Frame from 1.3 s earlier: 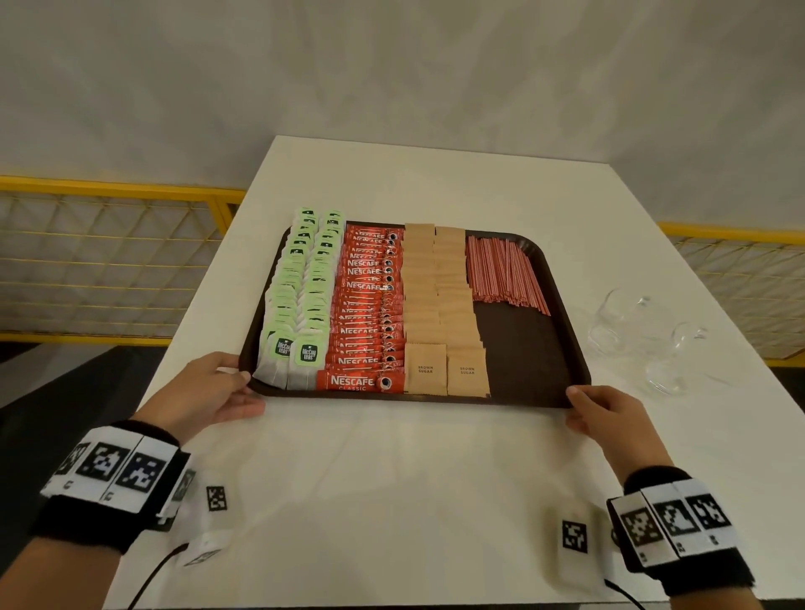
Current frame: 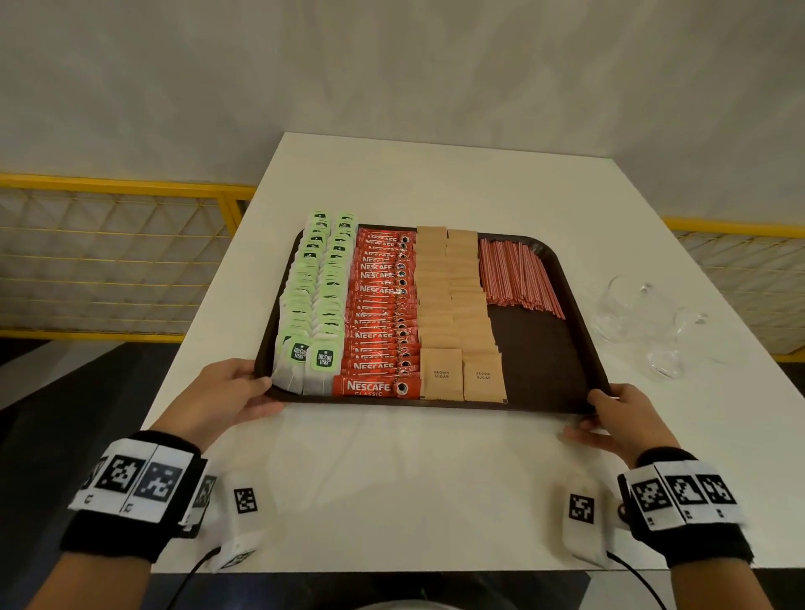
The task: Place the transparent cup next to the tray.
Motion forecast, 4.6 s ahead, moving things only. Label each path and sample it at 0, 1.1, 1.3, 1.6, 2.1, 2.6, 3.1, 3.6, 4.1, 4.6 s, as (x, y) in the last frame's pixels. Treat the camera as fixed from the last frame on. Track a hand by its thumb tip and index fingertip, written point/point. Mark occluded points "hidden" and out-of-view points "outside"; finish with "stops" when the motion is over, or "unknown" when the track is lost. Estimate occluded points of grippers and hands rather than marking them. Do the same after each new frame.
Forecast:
brown tray of sachets and stirrers: (430, 317) (416, 307) stops
transparent glass cup: (628, 309) (628, 309) (628, 309) (631, 304) (640, 282) (641, 276) (647, 273) (646, 274) (662, 271) (662, 271)
transparent glass cup: (687, 345) (687, 345) (687, 345) (687, 345) (684, 338) (669, 346) (666, 350) (660, 352) (655, 334) (653, 333)
left hand: (273, 379)/(274, 369) (657, 328)/(593, 257) (650, 348)/(579, 270) (642, 336)/(593, 277) (644, 310)/(604, 256) (639, 303)/(600, 259) (639, 302)/(611, 264) (629, 303)/(611, 267) (666, 362)/(631, 319) (670, 365)/(648, 321)
right hand: (585, 397)/(585, 388) (760, 385)/outside (721, 397)/(761, 332) (703, 382)/(718, 307) (698, 376)/(703, 294) (701, 350)/(694, 309) (703, 347)/(699, 345) (691, 361)/(689, 356) (678, 350)/(681, 345) (676, 349)/(668, 347)

